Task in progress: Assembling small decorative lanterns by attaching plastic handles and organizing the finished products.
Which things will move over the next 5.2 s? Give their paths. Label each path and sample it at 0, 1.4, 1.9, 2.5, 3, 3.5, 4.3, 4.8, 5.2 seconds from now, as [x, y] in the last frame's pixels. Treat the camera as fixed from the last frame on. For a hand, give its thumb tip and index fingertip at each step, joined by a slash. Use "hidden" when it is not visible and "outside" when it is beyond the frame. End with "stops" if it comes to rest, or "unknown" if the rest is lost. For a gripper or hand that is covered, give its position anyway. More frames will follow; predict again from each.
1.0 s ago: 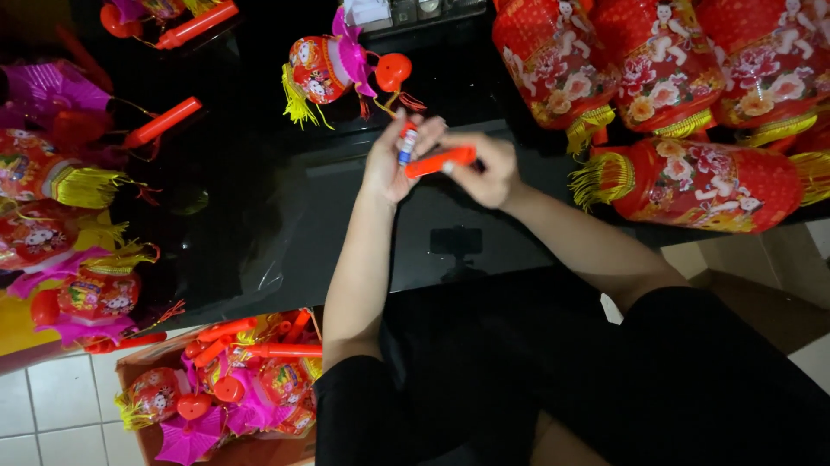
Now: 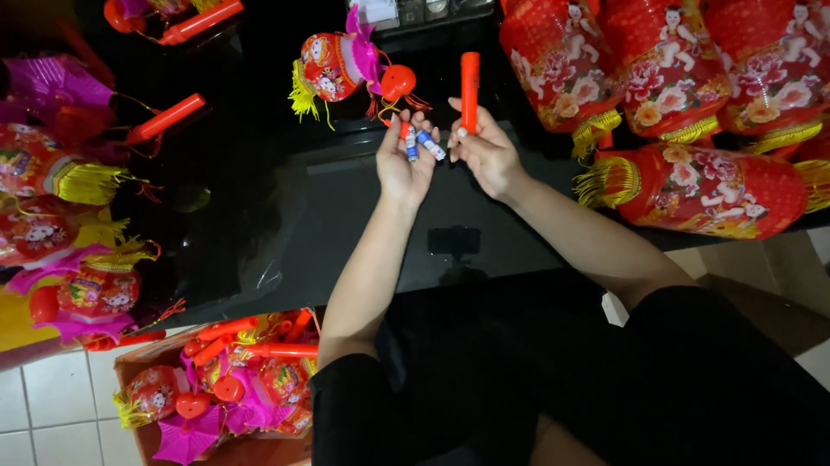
red plastic tube handle: [469, 93] [477, 115] [447, 129] [443, 133] [449, 141] [454, 135] [450, 138] stops
red handle cap with yellow cord: [403, 129] [404, 120] [398, 119] [394, 116] [399, 119] [403, 118] stops
blue and white battery: [431, 145] [460, 119] stops
blue and white battery: [411, 145] hidden hidden hidden [473, 121] stops
left hand: [395, 118]/[409, 114] [395, 109]/[406, 96] [412, 115]/[411, 101] [403, 112]/[403, 98] [412, 115]/[410, 111] [417, 121]/[412, 104] [416, 127]/[405, 113] stops
right hand: [457, 133]/[454, 106] [468, 125]/[475, 97] [449, 142]/[447, 118] [445, 144]/[444, 126] [448, 149]/[448, 135] [451, 143]/[454, 132] [455, 139]/[451, 125] [450, 149]/[442, 137] [445, 149]/[444, 128]

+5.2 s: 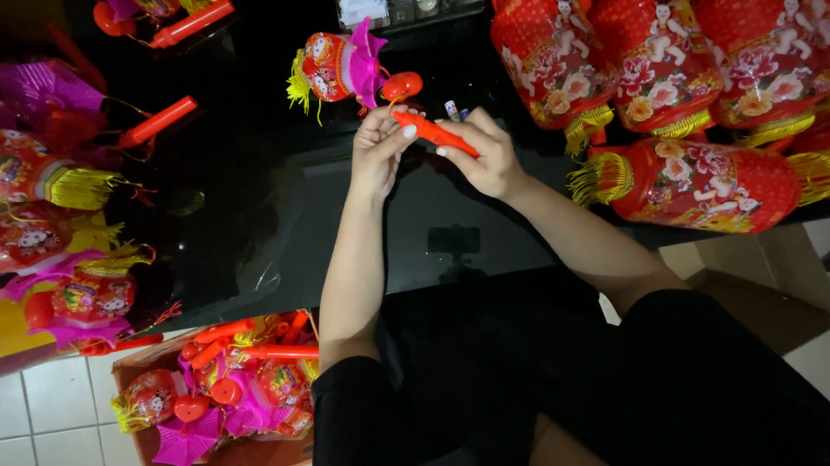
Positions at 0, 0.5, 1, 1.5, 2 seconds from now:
red plastic tube handle: [445, 138] [446, 141] [444, 145] [440, 154] [472, 176]
small red lantern with magenta canopy: [338, 67] [347, 71] [357, 76] [377, 88] [403, 118]
red handle cap with yellow cord: [403, 119] [409, 124] [413, 130] [419, 142] [464, 179]
left hand: [414, 131]/[403, 110] [422, 136]/[411, 114] [429, 145]/[418, 122] [428, 159]/[418, 135] [376, 156]/[374, 132]
right hand: [439, 147]/[438, 126] [440, 151]/[439, 128] [442, 154]/[439, 143] [446, 172]/[442, 149] [486, 176]/[477, 184]

